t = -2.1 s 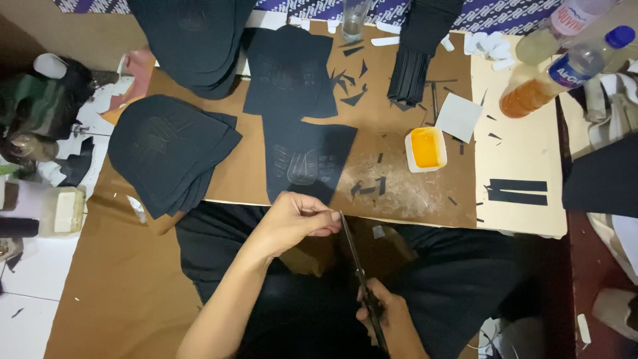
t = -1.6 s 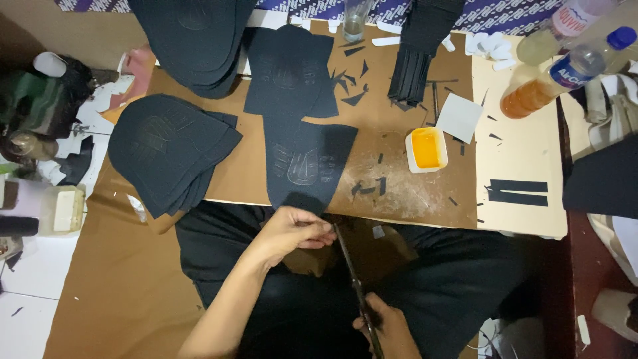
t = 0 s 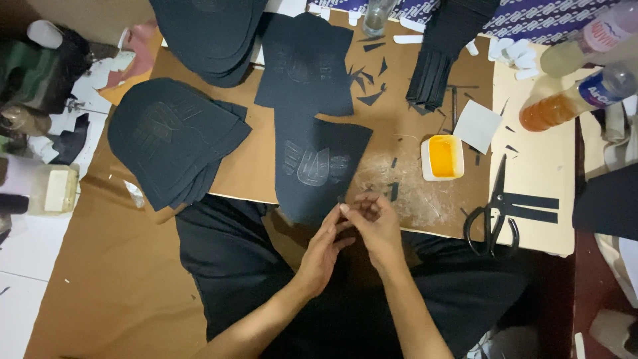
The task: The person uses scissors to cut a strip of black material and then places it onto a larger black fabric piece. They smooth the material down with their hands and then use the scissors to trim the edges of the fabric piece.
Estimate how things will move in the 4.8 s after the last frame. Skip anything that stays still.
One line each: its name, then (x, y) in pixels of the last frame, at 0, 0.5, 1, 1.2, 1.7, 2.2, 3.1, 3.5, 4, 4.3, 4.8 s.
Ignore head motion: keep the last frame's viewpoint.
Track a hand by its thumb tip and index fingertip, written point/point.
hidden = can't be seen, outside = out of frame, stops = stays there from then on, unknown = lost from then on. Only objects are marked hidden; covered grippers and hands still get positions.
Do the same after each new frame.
small black strip: (341, 203) (337, 208) (338, 189) (336, 181) stops
left hand: (332, 225)/(344, 204) (341, 215)/(336, 206) (318, 192)/(320, 183) (323, 195)/(328, 186) (327, 198)/(330, 186) (326, 201)/(336, 183) (326, 203)/(335, 182) (326, 203)/(334, 181) (327, 202)/(336, 183) (338, 199)/(341, 177) (350, 205)/(344, 179)
right hand: (345, 209)/(355, 200) (341, 218)/(339, 211) (344, 192)/(355, 182) (344, 185)/(352, 176) (342, 183)/(354, 180) (342, 183)/(353, 181) (359, 167)/(370, 170) (341, 177)/(351, 181) (349, 170)/(357, 176) (392, 179)/(402, 180) (371, 197)/(364, 192)

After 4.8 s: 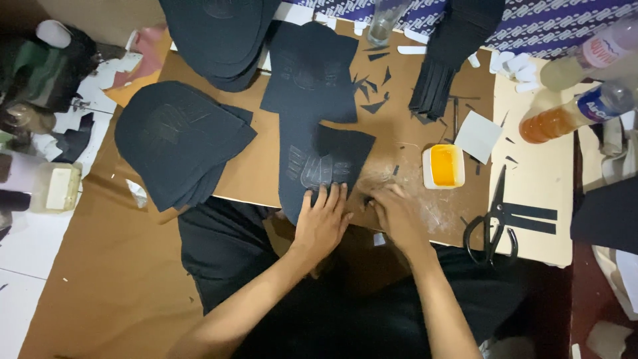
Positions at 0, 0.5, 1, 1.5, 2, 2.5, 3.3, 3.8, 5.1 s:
small black strip: hidden hidden (366, 191) (347, 185) (344, 179) stops
left hand: (350, 212)/(345, 186) (336, 215)/(335, 192) (327, 217)/(332, 198) (342, 193)/(341, 184) (342, 183)/(340, 182) (323, 191)/(328, 184) (322, 196)/(330, 181) (329, 200)/(336, 180) (338, 198)/(339, 176)
right hand: (371, 204)/(364, 199) (371, 199)/(365, 201) (382, 203)/(362, 188) (352, 186)/(354, 181) (346, 184)/(349, 178) (347, 181)/(354, 175) (346, 180)/(352, 176) (356, 170)/(360, 166) (393, 180)/(396, 177)

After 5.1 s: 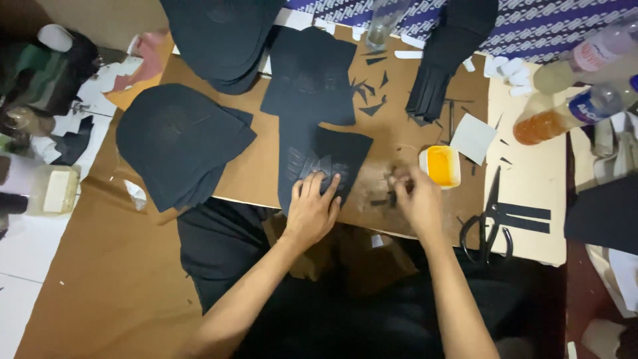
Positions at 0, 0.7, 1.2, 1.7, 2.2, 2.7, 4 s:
small black strip: hidden (379, 197) (344, 196) (341, 172) stops
left hand: (338, 198)/(339, 177) (326, 190)/(330, 178) (340, 195)/(338, 194) (325, 183)/(331, 178) (325, 183)/(331, 176) (326, 188)/(337, 173) (324, 188)/(337, 166)
right hand: (392, 181)/(395, 177) (380, 208)/(378, 197) (349, 198)/(353, 183) (351, 170)/(358, 162) (350, 174)/(356, 167) (349, 173)/(356, 165) (389, 170)/(399, 166)

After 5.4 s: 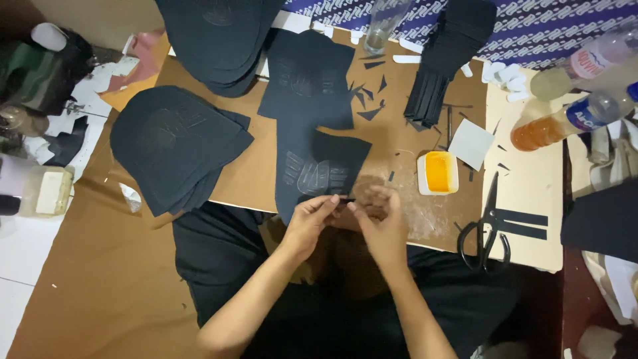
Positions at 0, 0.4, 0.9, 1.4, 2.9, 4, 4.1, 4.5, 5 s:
small black strip: (346, 200) (343, 191) (339, 170) (340, 170) (341, 167) hidden hidden hidden hidden
left hand: (337, 198)/(343, 200) (334, 191)/(337, 194) (317, 182)/(326, 171) (318, 183)/(326, 173) (327, 190)/(335, 172) (280, 174)/(290, 153) (302, 186)/(301, 162) (300, 178)/(301, 157) (296, 171)/(286, 167)
right hand: (349, 205)/(370, 188) (349, 193)/(359, 180) (349, 169)/(358, 164) (348, 171)/(357, 165) (342, 163)/(357, 168) (335, 184)/(333, 162) (332, 192)/(337, 165) (323, 200)/(337, 168) (346, 201)/(364, 181)

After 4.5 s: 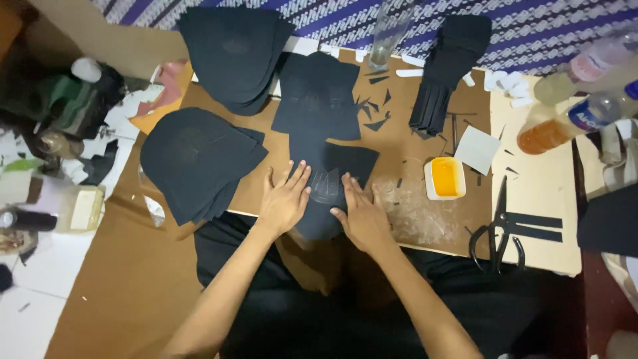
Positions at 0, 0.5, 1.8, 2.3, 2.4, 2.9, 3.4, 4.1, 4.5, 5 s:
black rounded fabric panel with emblem: (327, 185) (332, 191) (341, 183) (341, 183) (341, 183) (347, 196) (346, 193) (364, 224) (365, 222) (361, 236)
left hand: (309, 188)/(310, 168) (306, 183)/(297, 179) (336, 214)/(334, 185) (352, 199)/(347, 166) (349, 197)/(347, 163) (293, 194)/(284, 189) (345, 191)/(333, 192) (338, 208)/(335, 218) (332, 213)/(330, 224) (346, 235)/(337, 230)
right hand: (332, 207)/(344, 178) (354, 208)/(370, 189) (323, 202)/(342, 161) (346, 162)/(374, 120) (342, 179)/(359, 145) (362, 209)/(385, 187) (365, 200)/(397, 187) (390, 223)/(392, 235) (389, 225)/(393, 236) (369, 250)/(383, 233)

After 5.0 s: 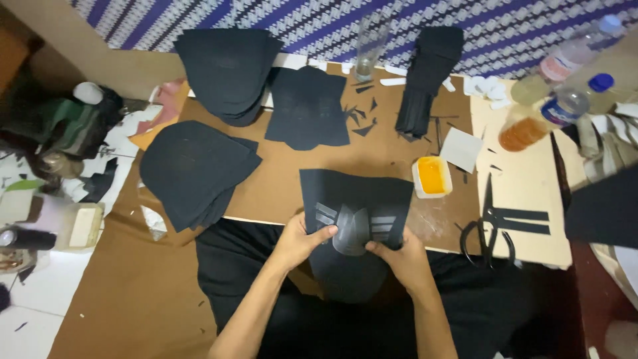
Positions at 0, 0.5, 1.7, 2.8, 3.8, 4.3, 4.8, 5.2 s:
black rounded fabric panel with emblem: (352, 229) (341, 220) (366, 198) (202, 158) (192, 169) stops
black rounded fabric panel with emblem: (308, 108) (308, 108) (308, 108) (308, 108) (313, 100) (347, 138) (347, 165) (347, 165)
long black strip: (520, 214) (520, 214) (520, 214) (520, 214) (520, 214) (520, 214) (527, 209) (540, 188)
left hand: (337, 229)/(328, 226) (320, 221)/(319, 206) (339, 276)/(341, 221) (167, 158)/(134, 148) (296, 118)/(295, 112) (328, 150)/(306, 135) (308, 205)/(292, 181) (301, 216)/(297, 205)
right hand: (359, 241)/(372, 225) (374, 245)/(376, 219) (365, 222)/(385, 206) (365, 257)/(361, 254) (377, 217)/(381, 217) (404, 210)/(415, 222) (514, 212)/(506, 190) (537, 188)/(531, 183)

